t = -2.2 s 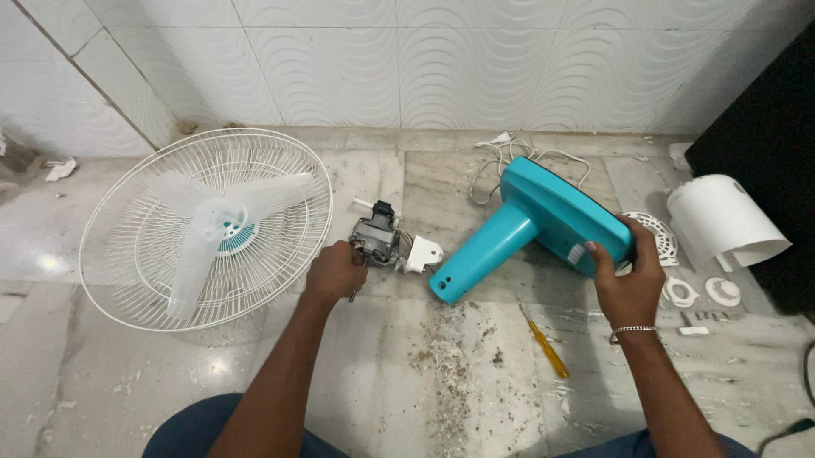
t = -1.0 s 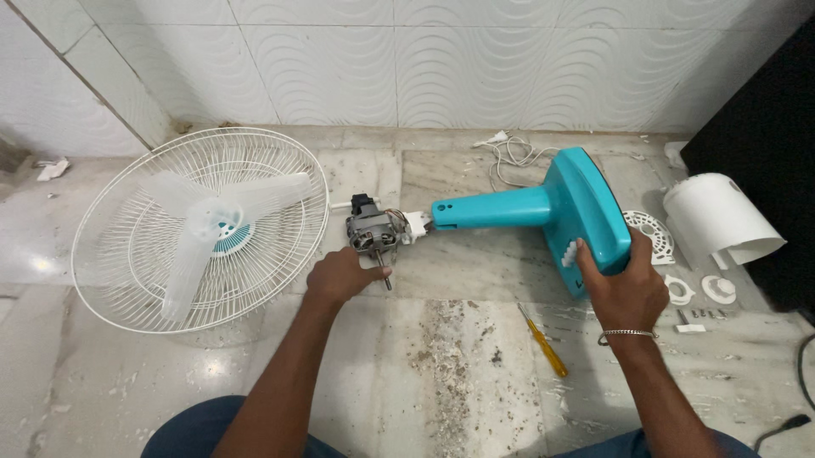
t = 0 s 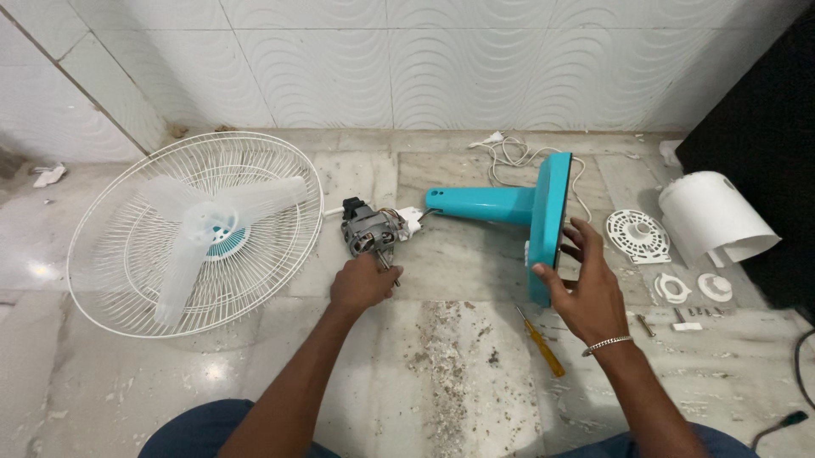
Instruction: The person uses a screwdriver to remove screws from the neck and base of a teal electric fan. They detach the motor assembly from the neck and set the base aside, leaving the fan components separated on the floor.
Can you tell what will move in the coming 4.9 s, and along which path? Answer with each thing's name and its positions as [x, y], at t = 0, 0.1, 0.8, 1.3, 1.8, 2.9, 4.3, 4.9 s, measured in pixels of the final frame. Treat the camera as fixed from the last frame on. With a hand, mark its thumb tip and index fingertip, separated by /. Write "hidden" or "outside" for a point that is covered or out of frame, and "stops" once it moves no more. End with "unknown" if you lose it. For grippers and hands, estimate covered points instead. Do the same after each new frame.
teal fan base with neck: [537, 219] [537, 215] [514, 222] [516, 221] [516, 221] [526, 230] [486, 240] [510, 242]
grey fan motor assembly: [371, 230] [371, 230] [361, 227] [363, 226] [363, 225] [356, 209] [368, 184] [381, 181]
left hand: [399, 272]/[385, 289] [394, 274]/[386, 292] [365, 280]/[355, 287] [354, 271]/[343, 261] [360, 249]/[361, 248] [360, 234]/[366, 257] [377, 237]/[373, 237] [399, 258]/[386, 239]
right hand: [532, 265]/[576, 218] [526, 284]/[567, 218] [528, 277]/[538, 238] [566, 254]/[568, 234] [537, 274]/[499, 240] [540, 264]/[523, 233] [505, 241]/[520, 197] [563, 224]/[582, 188]

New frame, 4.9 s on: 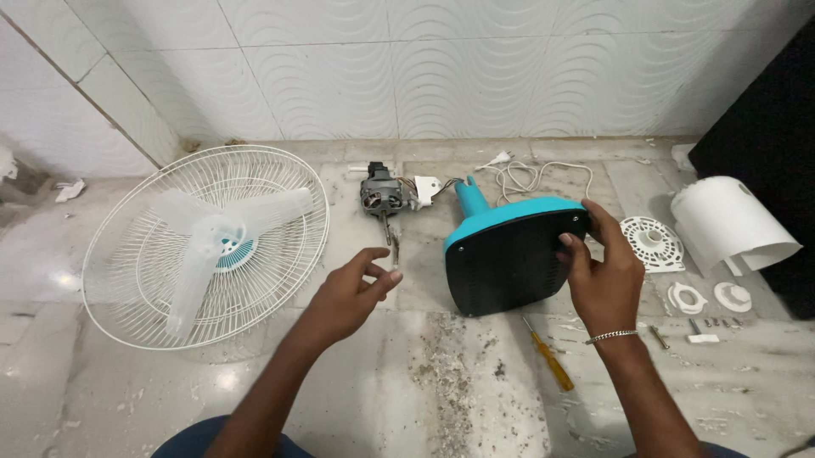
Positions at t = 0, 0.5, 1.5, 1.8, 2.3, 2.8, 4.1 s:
teal fan base with neck: [512, 254] [507, 251] [495, 250] [495, 250] [495, 250] [487, 245] [482, 237]
yellow screwdriver: [549, 358] [549, 358] [549, 358] [549, 358] [548, 356] [530, 323] [538, 260]
left hand: [401, 272]/[389, 253] [437, 279]/[422, 244] [431, 262]/[415, 230] [397, 243]/[394, 238] [428, 246]/[414, 221] [442, 250]/[423, 210] [425, 245]/[418, 213]
right hand: [566, 236]/[584, 199] [543, 266]/[578, 239] [577, 260]/[571, 249] [578, 286]/[590, 268] [537, 350]/[552, 345] [533, 335]/[538, 327] [534, 255]/[545, 243]

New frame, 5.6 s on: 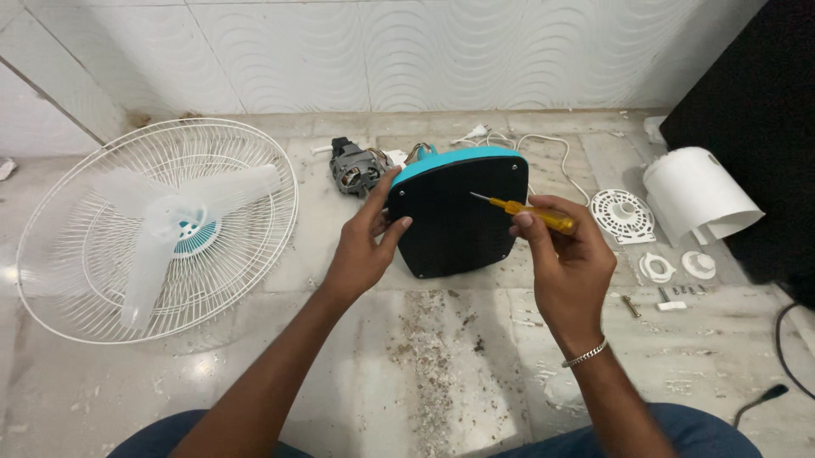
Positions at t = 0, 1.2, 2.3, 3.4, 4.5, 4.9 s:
yellow screwdriver: [525, 212] [438, 228] [430, 227] [448, 232] [428, 226] [431, 227]
right hand: [524, 217]/[532, 198] [446, 252]/[449, 228] [438, 243]/[428, 241] [446, 245]/[454, 245] [436, 235]/[420, 241] [431, 230]/[431, 224]

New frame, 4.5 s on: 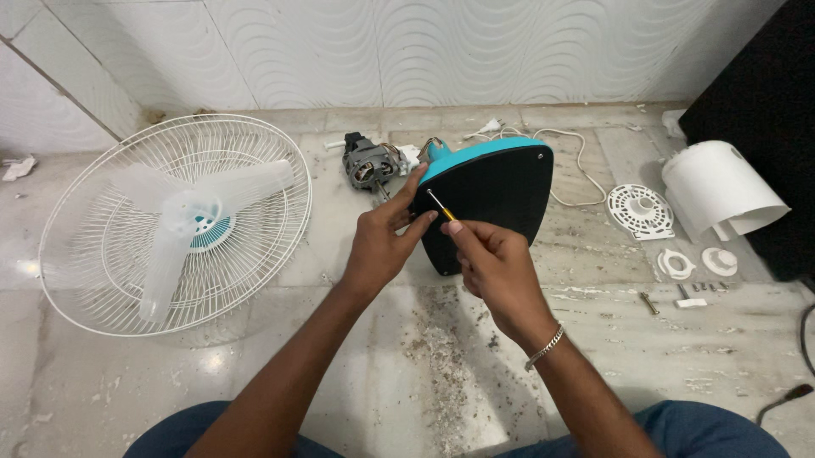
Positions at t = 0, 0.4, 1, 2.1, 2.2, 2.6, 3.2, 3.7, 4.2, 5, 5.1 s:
yellow screwdriver: [451, 218] [454, 218] [447, 217] [468, 227] [467, 226] [457, 225] [479, 224] [470, 227] [464, 228] [470, 220] [469, 219]
right hand: [456, 227]/[440, 233] [451, 222]/[451, 217] [453, 238]/[459, 218] [458, 232]/[460, 217] [456, 234]/[460, 217] [452, 235]/[455, 215] [470, 225]/[476, 207] [463, 230]/[465, 218] [456, 230]/[457, 220] [465, 220]/[462, 208] [467, 220]/[464, 208]

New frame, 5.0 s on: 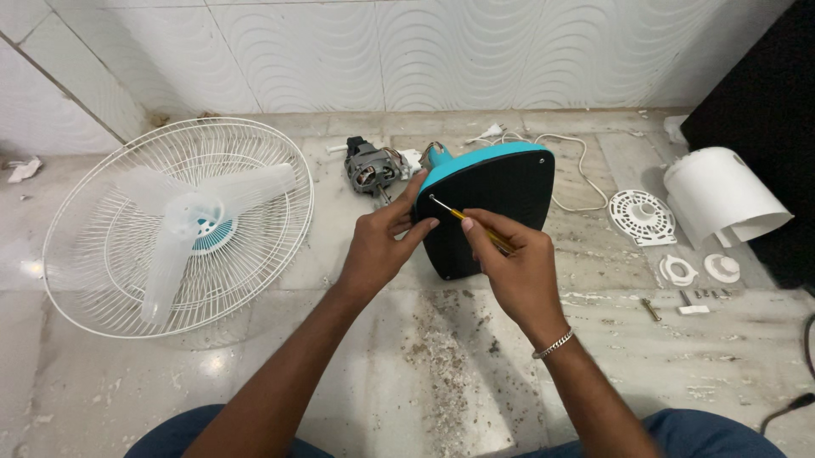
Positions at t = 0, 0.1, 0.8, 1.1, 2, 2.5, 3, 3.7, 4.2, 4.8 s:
yellow screwdriver: [471, 224] [471, 223] [451, 222] [446, 216] [465, 227] [462, 225] [443, 213] [468, 225] stops
right hand: [467, 224]/[464, 212] [469, 223]/[465, 211] [452, 238]/[454, 216] [465, 245]/[455, 214] [461, 228]/[460, 225] [456, 227]/[456, 222] [458, 243]/[451, 212] [463, 227]/[465, 221] [460, 229]/[458, 231] [460, 229]/[460, 220]

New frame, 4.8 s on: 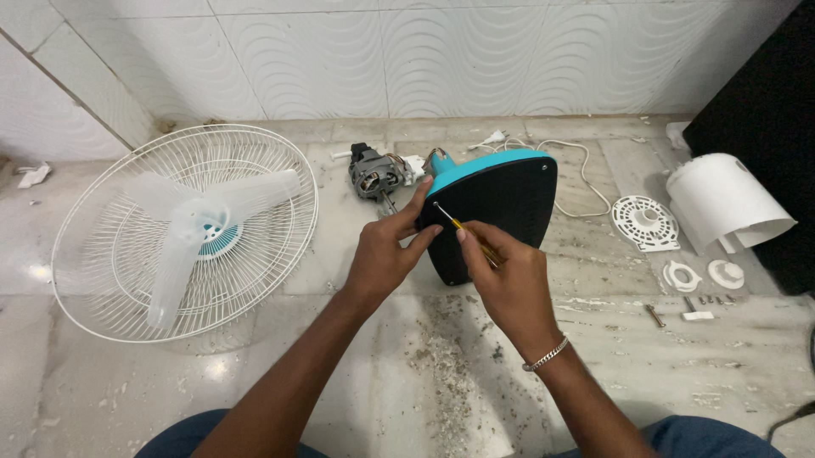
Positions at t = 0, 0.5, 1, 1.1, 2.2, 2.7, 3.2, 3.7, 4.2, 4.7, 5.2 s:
yellow screwdriver: [467, 235] [454, 222] [468, 238] [474, 235] [474, 233] [471, 234] [467, 237] [461, 227] [469, 234] stops

